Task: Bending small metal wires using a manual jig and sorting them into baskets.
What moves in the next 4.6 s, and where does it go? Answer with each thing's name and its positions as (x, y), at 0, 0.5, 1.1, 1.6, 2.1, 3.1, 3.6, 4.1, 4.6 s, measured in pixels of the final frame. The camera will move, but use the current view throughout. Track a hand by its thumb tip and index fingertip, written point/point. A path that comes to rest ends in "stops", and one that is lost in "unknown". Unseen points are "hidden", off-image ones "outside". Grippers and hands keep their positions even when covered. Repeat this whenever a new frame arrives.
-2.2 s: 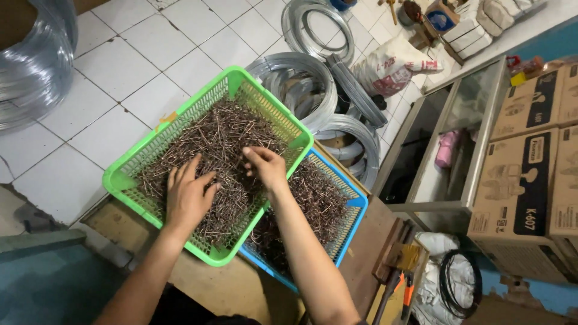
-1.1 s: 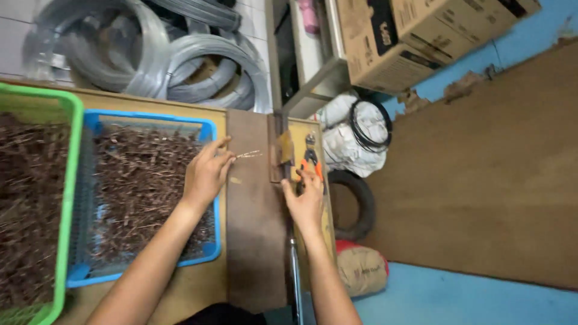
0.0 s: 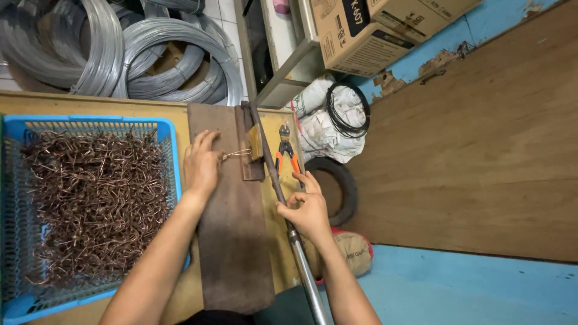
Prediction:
metal bending jig lever: (287, 217) (284, 219) (282, 221) (272, 221) (272, 224) (268, 217) stops
small copper wire piece: (237, 153) (236, 150) (245, 151) (248, 150) (249, 150) hidden hidden hidden hidden
left hand: (225, 158)/(224, 156) (225, 153)/(224, 151) (239, 155)/(239, 155) (247, 151)/(247, 150) (248, 150)/(248, 150) (254, 150)/(251, 146) (253, 148)/(253, 146) (251, 141)/(252, 145) (250, 144)/(251, 146)
right hand: (277, 207)/(287, 208) (274, 208)/(284, 209) (274, 211)/(283, 212) (262, 215)/(275, 217) (272, 201)/(259, 224) (272, 194)/(267, 225) (270, 195)/(265, 227) stops

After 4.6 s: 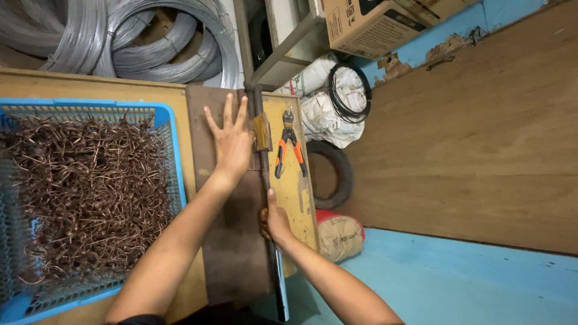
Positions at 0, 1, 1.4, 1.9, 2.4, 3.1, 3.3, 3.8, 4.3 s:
metal bending jig lever: (270, 215) (274, 220) (290, 217) (296, 208) (284, 221) (272, 213) (271, 212) (269, 226) (265, 231)
small copper wire piece: hidden (251, 141) (251, 141) (250, 151) (249, 163) (252, 172) (252, 172) (235, 184) (118, 232)
left hand: (252, 136)/(252, 137) (251, 144)/(251, 141) (250, 145)/(251, 141) (249, 153)/(250, 150) (243, 166)/(242, 163) (237, 175)/(237, 172) (238, 177)/(236, 173) (227, 188)/(227, 183) (107, 243)/(102, 239)
right hand: (273, 191)/(264, 223) (265, 214)/(280, 218) (280, 207)/(294, 213) (286, 199)/(296, 203) (278, 208)/(287, 212) (264, 207)/(273, 212) (263, 207)/(272, 208) (260, 198)/(269, 187) (135, 223)/(132, 211)

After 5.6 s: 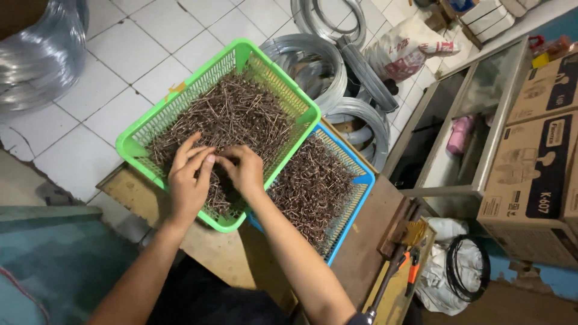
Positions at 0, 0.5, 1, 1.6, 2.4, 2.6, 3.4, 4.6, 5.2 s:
metal bending jig lever: (377, 301) (377, 301) (377, 301) (384, 312) outside outside outside outside (404, 320)
small copper wire piece: hidden (294, 194) (388, 254) (409, 239) (392, 238) (393, 236) (394, 238) (402, 245) (403, 244)
left hand: (212, 156)/(214, 149) (284, 199)/(283, 182) (380, 252)/(386, 253) (398, 236)/(397, 235) (385, 234)/(385, 231) (387, 234)/(388, 232) (386, 235)/(387, 233) (398, 244)/(399, 242) (402, 245)/(401, 242)
right hand: (217, 161)/(222, 157) (307, 188)/(311, 185) (397, 259)/(399, 257) (373, 306)/(379, 316) (416, 314)/(419, 320) (418, 314)/(421, 321) (416, 315)/(418, 322) (404, 316)/(409, 323) (390, 313)/(396, 319)

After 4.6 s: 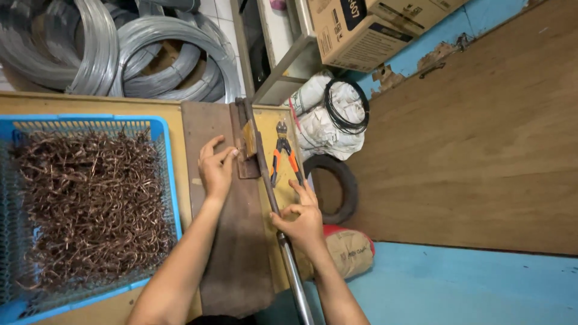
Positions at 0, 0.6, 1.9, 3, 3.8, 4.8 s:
left hand: (237, 153)/(236, 152) (243, 151)/(241, 149) (248, 140)/(249, 136) (248, 144)/(248, 141) (244, 147)/(246, 144) (246, 148)/(246, 145)
right hand: (271, 217)/(280, 218) (264, 222)/(274, 221) (275, 186)/(268, 220) (269, 191)/(264, 222) (270, 195)/(263, 224) (262, 218)/(275, 218)

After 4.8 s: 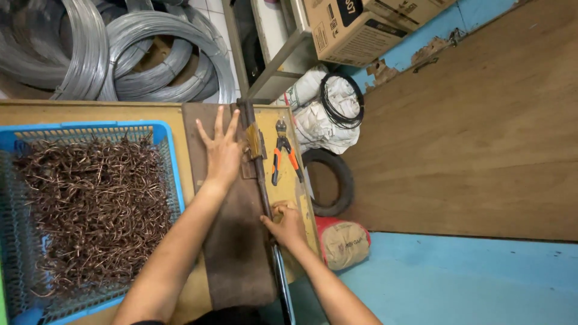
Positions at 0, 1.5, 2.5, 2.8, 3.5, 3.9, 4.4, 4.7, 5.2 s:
small copper wire piece: (247, 147) (221, 192) (107, 260) hidden hidden hidden hidden hidden hidden
small copper wire piece: hidden hidden hidden hidden hidden hidden outside (105, 209) (241, 166)
left hand: (244, 149)/(244, 146) (216, 196)/(213, 191) (93, 275)/(96, 269) (95, 260)/(94, 257) outside outside outside (90, 225)/(92, 220) (225, 172)/(227, 169)
right hand: (261, 219)/(275, 218) (258, 214)/(269, 209) (133, 251)/(129, 234) (121, 240)/(122, 228) outside outside outside/(9, 228) (114, 201)/(119, 198) (266, 198)/(278, 186)

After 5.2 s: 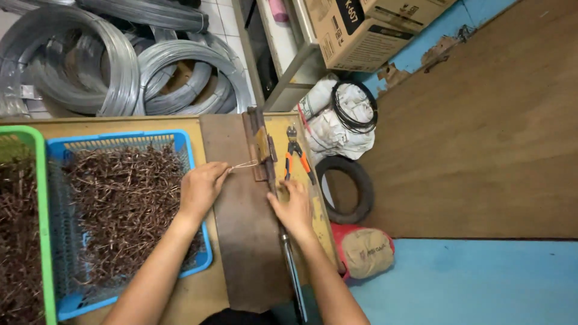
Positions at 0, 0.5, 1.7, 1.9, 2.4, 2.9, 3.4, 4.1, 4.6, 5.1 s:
metal bending jig lever: (280, 218) (281, 221) (295, 215) (294, 214) (291, 216) (288, 220) (286, 220) (288, 218) (287, 221) (287, 223)
small copper wire piece: (244, 165) (250, 151) (249, 155) (251, 154) (257, 151) (259, 150) stops
left hand: (229, 171)/(231, 168) (239, 156)/(240, 155) (239, 158)/(239, 159) (241, 157)/(242, 157) (255, 153)/(254, 151) (257, 151)/(256, 147) (259, 149)/(258, 147) (263, 148)/(260, 147) (263, 150)/(260, 151) (262, 149)/(260, 155)
right hand: (268, 196)/(280, 185) (275, 215)/(287, 217) (286, 203)/(298, 206) (286, 202)/(297, 206) (284, 203)/(294, 205) (280, 208)/(291, 210) (276, 208)/(287, 209) (289, 185)/(283, 219) (288, 188)/(285, 221) (283, 193)/(278, 222)

